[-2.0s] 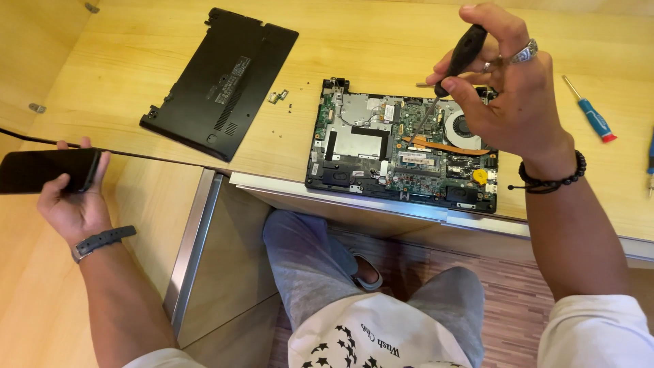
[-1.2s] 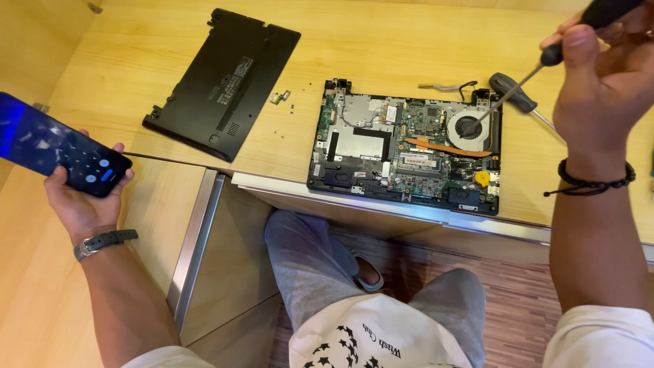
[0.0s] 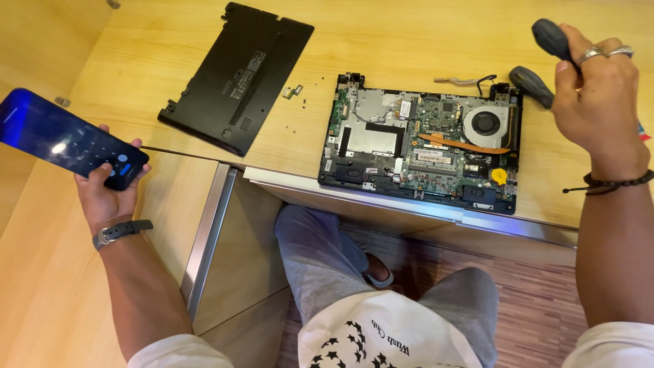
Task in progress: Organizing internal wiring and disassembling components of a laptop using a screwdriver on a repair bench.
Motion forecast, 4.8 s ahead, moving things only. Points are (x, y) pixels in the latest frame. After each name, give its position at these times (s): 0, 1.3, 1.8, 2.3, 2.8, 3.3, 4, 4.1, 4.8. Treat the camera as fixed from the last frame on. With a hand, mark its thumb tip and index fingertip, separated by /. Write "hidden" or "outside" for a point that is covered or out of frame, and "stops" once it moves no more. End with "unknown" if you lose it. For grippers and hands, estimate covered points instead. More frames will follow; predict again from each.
black smartphone: (69, 139) (93, 154) (100, 148) (102, 133) (105, 133) (108, 168) (104, 174) (103, 175) (111, 182)
long black-handled screwdriver: (574, 65) (550, 92) (545, 94) (545, 95) (548, 95) (640, 67) (577, 87) (576, 86) (582, 95)
left hand: (114, 164)/(100, 133) (124, 160)/(101, 143) (131, 161)/(116, 142) (149, 164)/(139, 141) (144, 163)/(135, 138) (103, 173)/(119, 164) (135, 205)/(110, 212) (132, 204)/(111, 210) (293, 135)/(285, 122)
right hand: (567, 64)/(563, 23) (525, 86)/(521, 69) (520, 86)/(518, 68) (522, 87)/(517, 69) (525, 87)/(521, 67) outside (588, 95)/(582, 76) (581, 95)/(584, 68) (399, 112)/(408, 109)

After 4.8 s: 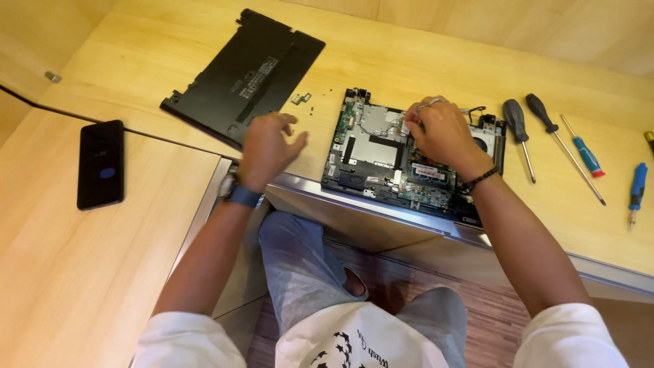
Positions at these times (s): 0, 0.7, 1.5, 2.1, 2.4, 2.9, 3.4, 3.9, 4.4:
small green circuit board with metal port: (300, 98) (306, 97) (350, 97) (349, 97) (349, 92) (359, 94) (354, 100) stops
left hand: (305, 137)/(298, 124) (296, 103)/(297, 93) (348, 105)/(345, 100) (341, 102)/(345, 93) (338, 95)/(347, 88) (340, 92)/(348, 86) (343, 98)/(352, 89) (346, 99)/(349, 91) (346, 102)/(352, 96)
right hand: (405, 128)/(413, 126) (408, 134)/(406, 119) (385, 105)/(377, 92) (358, 95)/(353, 90) (364, 89)/(386, 101) (366, 101)/(368, 97) (356, 109)/(359, 105) (359, 106)/(360, 104) (360, 94)/(355, 93)

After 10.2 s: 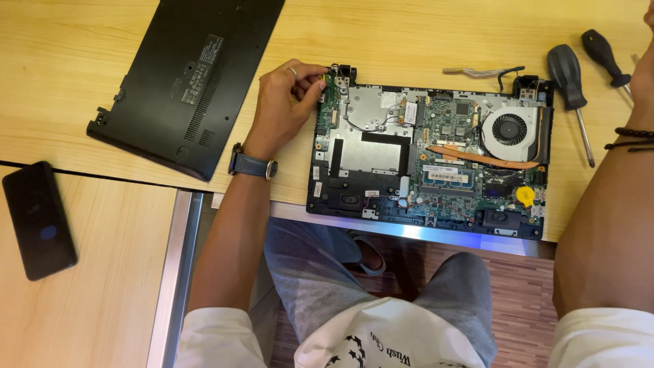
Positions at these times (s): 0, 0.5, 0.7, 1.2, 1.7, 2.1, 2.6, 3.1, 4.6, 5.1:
left hand: (323, 83)/(328, 72) (318, 81)/(327, 69) (317, 85)/(325, 73) (325, 84)/(327, 72) (318, 82)/(326, 72) (320, 84)/(325, 70) (319, 85)/(325, 73) (316, 84)/(322, 75) (172, 42)/(185, 33) (285, 87)/(284, 88)

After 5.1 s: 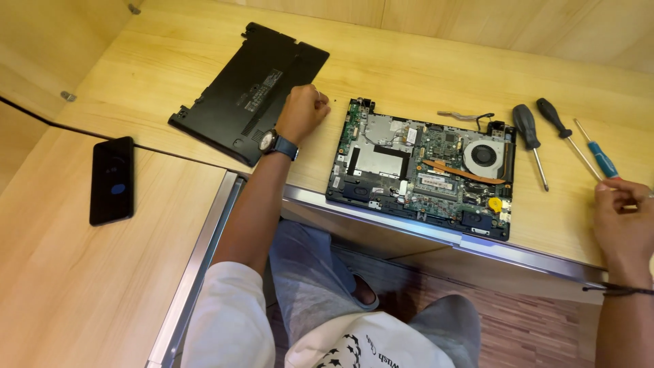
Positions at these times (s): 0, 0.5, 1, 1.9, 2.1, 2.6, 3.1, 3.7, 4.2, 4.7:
long black-handled screwdriver: (569, 139) (569, 139) (569, 139) (569, 139) (569, 139) (569, 139) (608, 111) (543, 56) (492, 38) (406, 12)
gray-handled screwdriver: (531, 143) (529, 144) (562, 61) (506, 51) (535, 100) (532, 124) stops
tiny black screw: hidden hidden hidden hidden hidden hidden hidden (391, 134) (371, 123) (358, 101)
left hand: (322, 105)/(322, 105) (316, 92)/(325, 90) (323, 98)/(323, 93) (371, 84)/(373, 79) (336, 89)/(335, 84) (329, 107)/(329, 97) (327, 129)/(323, 116) (387, 142)/(390, 129) (369, 130)/(373, 118) (361, 108)/(364, 95)
right hand: (604, 185)/(606, 182) (527, 158)/(542, 162) (538, 80)/(535, 72) (474, 65)/(486, 54) (541, 108)/(530, 107) (558, 128)/(568, 123) (628, 149)/(620, 144) (464, 89)/(475, 92) (424, 73)/(433, 75) (377, 51)/(383, 52)

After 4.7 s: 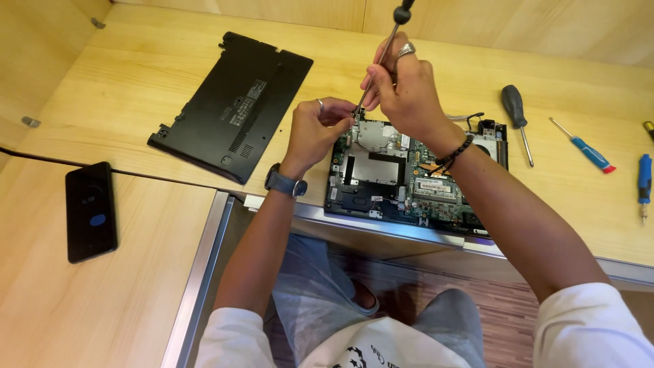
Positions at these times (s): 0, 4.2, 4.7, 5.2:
long black-handled screwdriver: (399, 24) hidden hidden outside
left hand: (355, 121)/(357, 107) (313, 121)/(312, 116) (316, 121)/(318, 116) (311, 110)/(318, 107)

